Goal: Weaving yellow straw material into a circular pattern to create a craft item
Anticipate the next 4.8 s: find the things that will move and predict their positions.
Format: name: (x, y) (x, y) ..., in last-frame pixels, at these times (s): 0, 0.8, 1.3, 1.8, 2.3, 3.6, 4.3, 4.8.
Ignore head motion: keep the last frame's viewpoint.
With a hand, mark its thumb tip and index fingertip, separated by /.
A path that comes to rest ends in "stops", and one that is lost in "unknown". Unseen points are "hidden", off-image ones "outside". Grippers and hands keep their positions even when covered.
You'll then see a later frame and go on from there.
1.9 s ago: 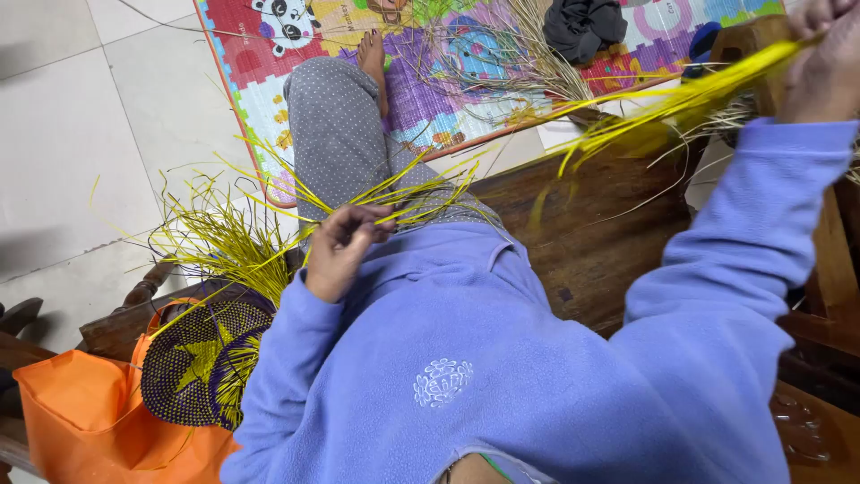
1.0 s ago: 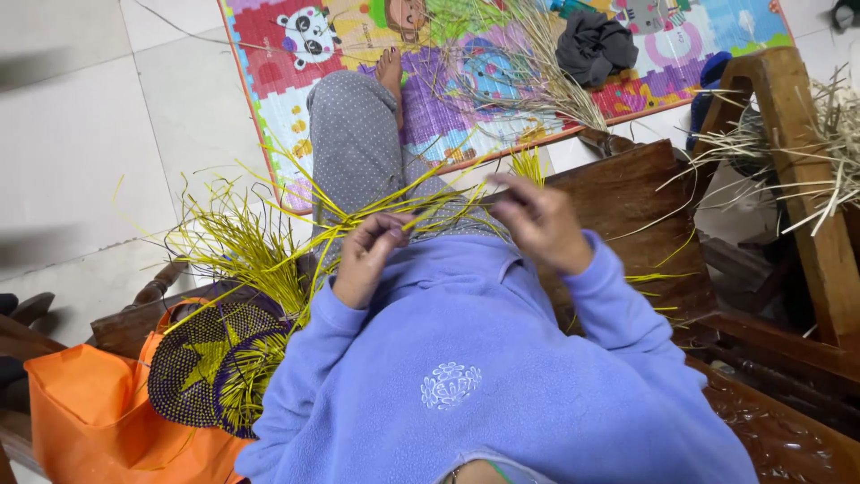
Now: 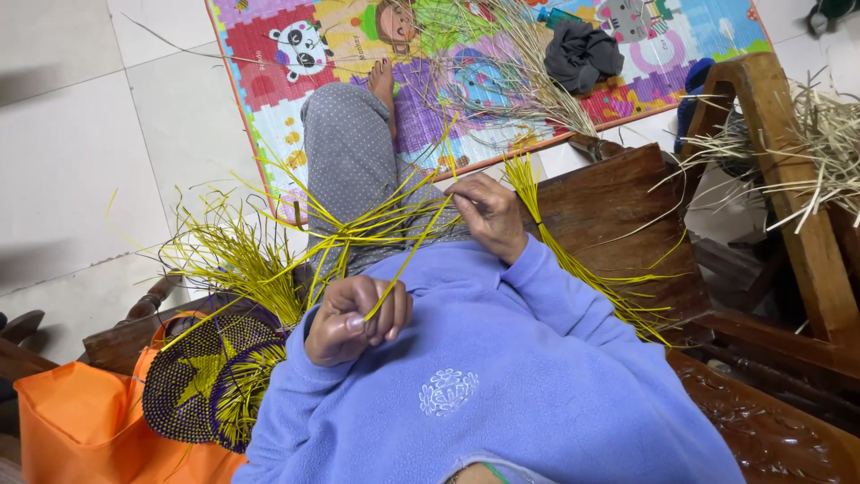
yellow straw weaving piece: (344, 235) (344, 235) (342, 237) (336, 241) (332, 248) (343, 244) (339, 239) (343, 235)
single yellow straw strand: (410, 255) (430, 259) (455, 250) (459, 254) hidden hidden hidden hidden
left hand: (362, 325)/(368, 334) (413, 240)/(423, 239) (363, 224)/(374, 220) (367, 236)/(380, 228) (256, 321)/(274, 323) (344, 250)/(342, 247) (342, 245)/(341, 241) (346, 240)/(344, 240)
right hand: (456, 195)/(445, 194) (453, 282)/(449, 285) (529, 283)/(519, 277) (538, 270)/(539, 265) (421, 205)/(417, 201) (348, 245)/(348, 244) (345, 238)/(347, 236) (353, 235)/(349, 230)

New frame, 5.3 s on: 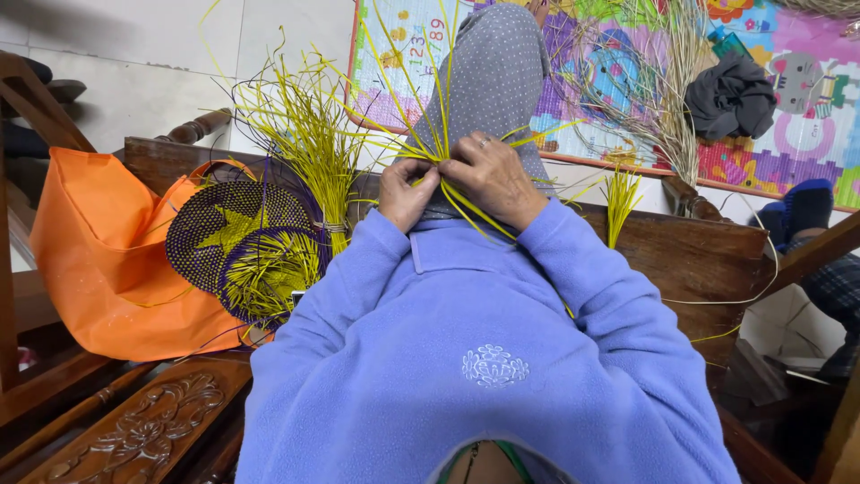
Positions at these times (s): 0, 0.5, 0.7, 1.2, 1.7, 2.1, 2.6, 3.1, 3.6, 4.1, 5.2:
yellow straw weaving piece: (441, 164) (440, 166) (440, 163) (438, 167) (435, 167) (427, 165) (425, 164) (426, 163) (425, 166) (423, 171) (445, 176)
left hand: (436, 171)/(438, 169) (441, 174)/(439, 171) (440, 175)/(440, 174) (436, 172)/(441, 170) (436, 172)/(436, 168) (440, 181)/(434, 171) (431, 167)/(427, 165) (429, 169)/(424, 178) (427, 172)/(423, 177) (419, 178)/(411, 171) (427, 174)/(434, 168)
right hand: (442, 170)/(447, 171) (445, 158)/(445, 145) (448, 176)/(438, 160) (443, 184)/(442, 183) (444, 184)/(440, 188) (425, 165)/(423, 173) (416, 269)/(410, 247) (463, 210)/(452, 184) (379, 297)/(350, 236) (440, 257)/(449, 174) (530, 207)/(554, 214)

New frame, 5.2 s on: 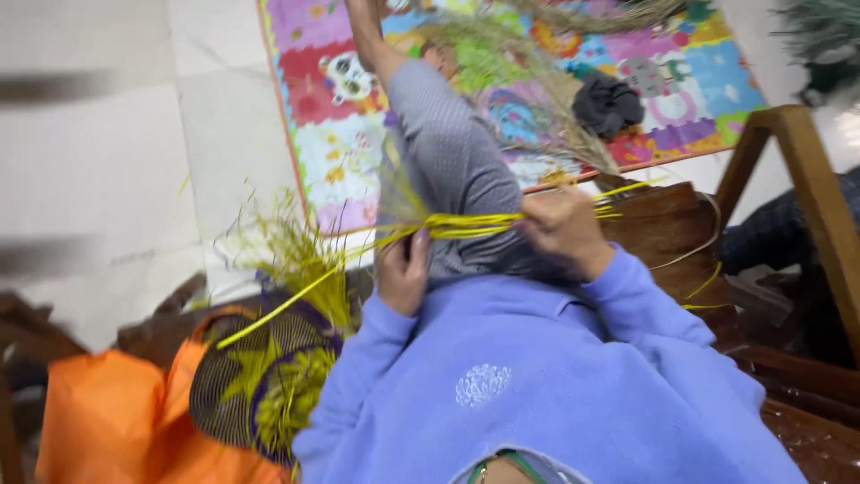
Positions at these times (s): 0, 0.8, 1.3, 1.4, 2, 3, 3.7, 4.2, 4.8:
yellow straw weaving piece: (437, 226) (441, 217) (445, 213) (454, 211) (464, 208) (460, 207) (458, 204) (458, 203) (464, 207)
left hand: (423, 228)/(425, 223) (440, 220)/(439, 220) (437, 217)/(438, 227) (455, 220)/(449, 223) (467, 214)/(461, 209) stops
right hand: (511, 225)/(531, 222) (454, 214)/(454, 215) (463, 248)/(475, 249) (471, 249)/(479, 247) (472, 216)/(467, 208) (470, 208)/(461, 204) (462, 202)/(461, 200) (463, 202)/(456, 196) (486, 209)/(484, 204)

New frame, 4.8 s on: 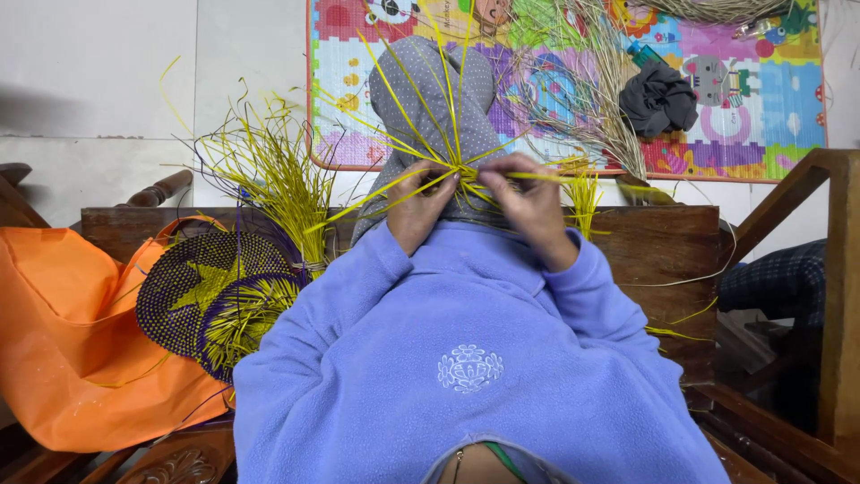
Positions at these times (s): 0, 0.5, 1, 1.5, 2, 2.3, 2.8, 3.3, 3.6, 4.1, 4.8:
left hand: (459, 176)/(453, 172) (457, 184)/(453, 179) (452, 178)/(449, 174) (452, 183)/(451, 182) (441, 186)/(445, 179) (450, 178)/(451, 173) stops
right hand: (481, 176)/(481, 170) (435, 233)/(422, 221) (426, 236)/(418, 235) (461, 187)/(451, 181) (439, 177)/(441, 170) (463, 202)/(463, 200) (466, 223)/(469, 221) (462, 194)/(464, 188) (464, 196)/(463, 192) (460, 190)/(459, 196) (458, 181)/(454, 174)

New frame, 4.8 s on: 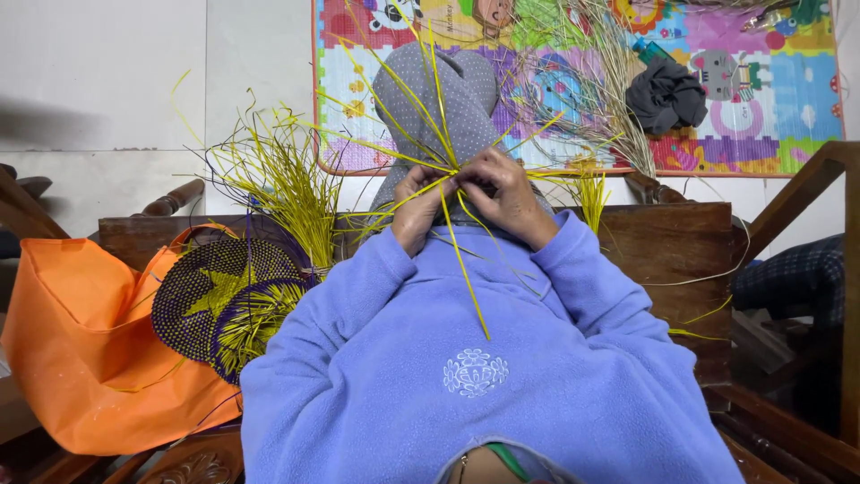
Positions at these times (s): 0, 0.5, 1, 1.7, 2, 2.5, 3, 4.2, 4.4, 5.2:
left hand: (458, 179)/(447, 170) (454, 180)/(445, 175) (459, 185)/(452, 176) (458, 185)/(449, 180) (458, 186)/(448, 181) (458, 185)/(453, 177) (457, 188)/(454, 183) (458, 184)/(456, 179) (459, 183)/(453, 177) (461, 186)/(460, 183)
right hand: (461, 183)/(457, 176) (458, 181)/(451, 176) (465, 184)/(453, 181) (460, 178)/(450, 176) (457, 177)/(454, 175) (456, 172)/(457, 165) (457, 174)/(452, 167) (481, 178)/(477, 175) (486, 195)/(479, 195) (467, 184)/(465, 174)

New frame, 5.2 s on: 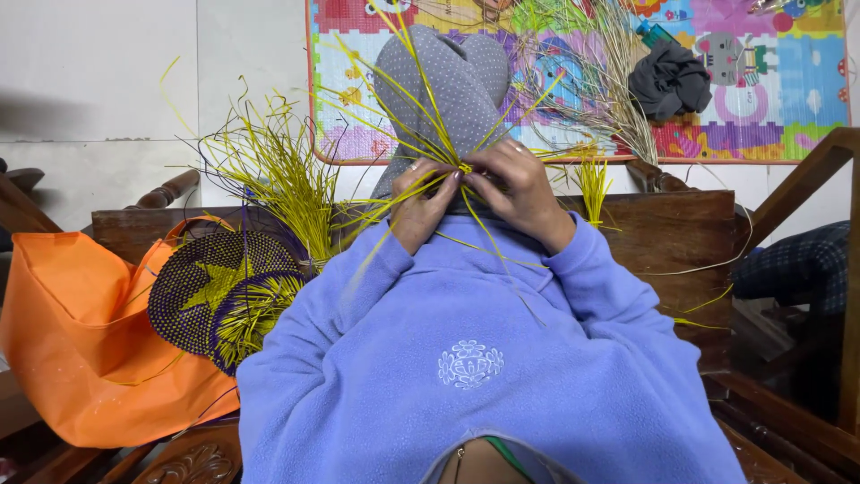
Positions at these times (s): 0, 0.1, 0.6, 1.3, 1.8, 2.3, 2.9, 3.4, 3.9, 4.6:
yellow straw weaving piece: (462, 168) (452, 163) (458, 170) (408, 163) (392, 174) (403, 166) (387, 161) (404, 115) (410, 164) (436, 168)
left hand: (459, 174)/(458, 171) (459, 175)/(456, 173) (448, 170)/(448, 169) (388, 167)/(394, 158) (375, 173)/(376, 170) (387, 172)/(384, 165) (398, 165)/(389, 166) (378, 225)/(361, 202) (441, 191)/(424, 108) (384, 176)/(375, 168)
right hand: (465, 173)/(463, 162) (451, 177)/(447, 166) (478, 198)/(482, 202) (480, 165)/(454, 144) (449, 144)/(425, 129) (432, 191)/(431, 162) (420, 171)/(410, 170) (422, 122)/(431, 121) (401, 183)/(414, 174) (478, 173)/(477, 168)

